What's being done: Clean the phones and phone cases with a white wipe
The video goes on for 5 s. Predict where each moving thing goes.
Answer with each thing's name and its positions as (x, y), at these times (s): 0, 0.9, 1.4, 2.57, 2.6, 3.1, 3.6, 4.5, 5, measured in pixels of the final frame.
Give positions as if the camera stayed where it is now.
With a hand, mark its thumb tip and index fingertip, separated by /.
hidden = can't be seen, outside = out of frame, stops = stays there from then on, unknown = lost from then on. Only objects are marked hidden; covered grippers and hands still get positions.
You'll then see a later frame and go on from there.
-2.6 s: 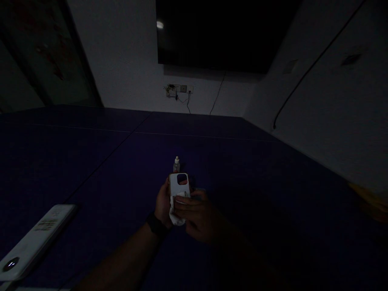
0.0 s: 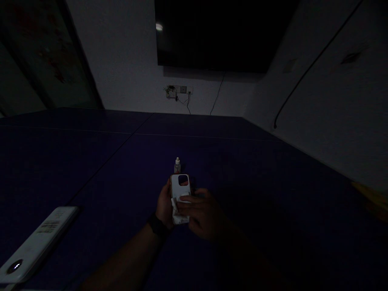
white wipe: (179, 210) (184, 201) (185, 201) (186, 213) (184, 216) (183, 217) (180, 213) stops
right hand: (187, 217)/(174, 214) (193, 210)/(183, 206) (195, 208)/(184, 204) (190, 216)/(186, 217) (188, 217)/(184, 218) (191, 220)/(182, 219) (189, 222)/(178, 219) (178, 224)/(183, 225) (179, 221)/(185, 225)

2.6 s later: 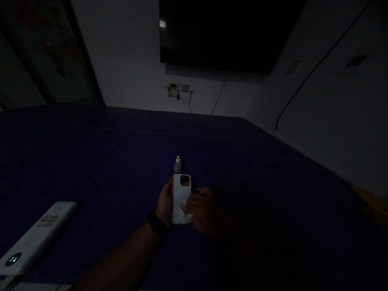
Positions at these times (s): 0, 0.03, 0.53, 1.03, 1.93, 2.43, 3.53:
white wipe: (186, 211) (184, 214) (183, 215) (179, 211) (176, 214) (178, 213) (187, 198)
right hand: (189, 214)/(185, 215) (188, 215)/(183, 216) (190, 218)/(181, 217) (188, 220)/(177, 217) (177, 222)/(182, 223) (178, 219)/(184, 223) (191, 204)/(183, 201)

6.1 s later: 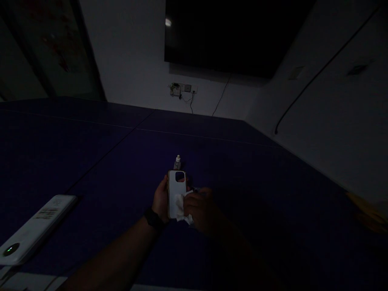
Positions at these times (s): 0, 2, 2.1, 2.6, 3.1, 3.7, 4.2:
white phone case: hidden (176, 199) (177, 200) (174, 202) (173, 203) stops
white wipe: (183, 207) (182, 199) (184, 198) (179, 214) (182, 189) (180, 198) (179, 204)
right hand: (185, 207)/(183, 215) (191, 208)/(181, 207) (193, 206)/(183, 203) (179, 220)/(178, 219) (183, 191)/(179, 191) (181, 202)/(179, 200) (179, 207)/(178, 205)

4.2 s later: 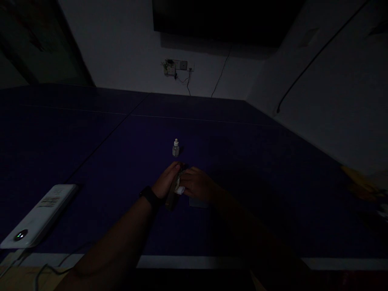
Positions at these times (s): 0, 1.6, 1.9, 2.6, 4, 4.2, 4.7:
white wipe: (180, 186) (180, 189) (177, 199) (179, 192) (177, 199) (176, 207) (175, 210)
right hand: (180, 188)/(180, 187) (182, 192)/(181, 192) (180, 201)/(179, 200) (181, 194)/(179, 194) (178, 202)/(177, 202) (177, 207)/(174, 206) (176, 207)/(175, 208)

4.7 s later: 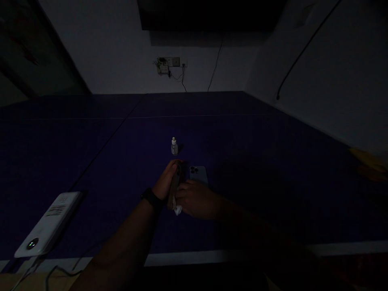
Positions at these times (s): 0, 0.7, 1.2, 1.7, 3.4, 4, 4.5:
white wipe: (178, 208) (181, 195) (179, 198) (180, 195) (180, 194) (179, 198) (182, 188)
left hand: (177, 164)/(182, 164) (171, 180)/(172, 165) (169, 186)/(172, 172) (168, 185)/(172, 170) unknown
right hand: (179, 205)/(178, 206) (182, 191)/(181, 192) (181, 194)/(179, 197) (181, 191)/(180, 194) (183, 191)/(181, 195) (181, 197)/(178, 198) (178, 192)/(178, 188)

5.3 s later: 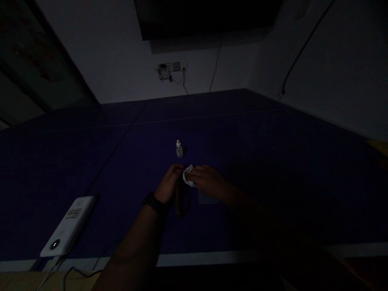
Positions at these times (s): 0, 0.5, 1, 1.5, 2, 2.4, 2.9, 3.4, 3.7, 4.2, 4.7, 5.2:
white wipe: (189, 175) (187, 187) (186, 190) (185, 188) (184, 193) (182, 193) (183, 189) (180, 205) (181, 204) (179, 211) stops
right hand: (191, 183)/(185, 182) (187, 184)/(185, 185) (186, 186)/(183, 189) (186, 185)/(183, 188) (186, 190)/(183, 192) (185, 189)/(181, 192) (186, 188)/(182, 191) (182, 200)/(179, 203) (182, 199)/(179, 202) (181, 211)/(178, 213) (181, 207)/(179, 210) (181, 208)/(178, 210)

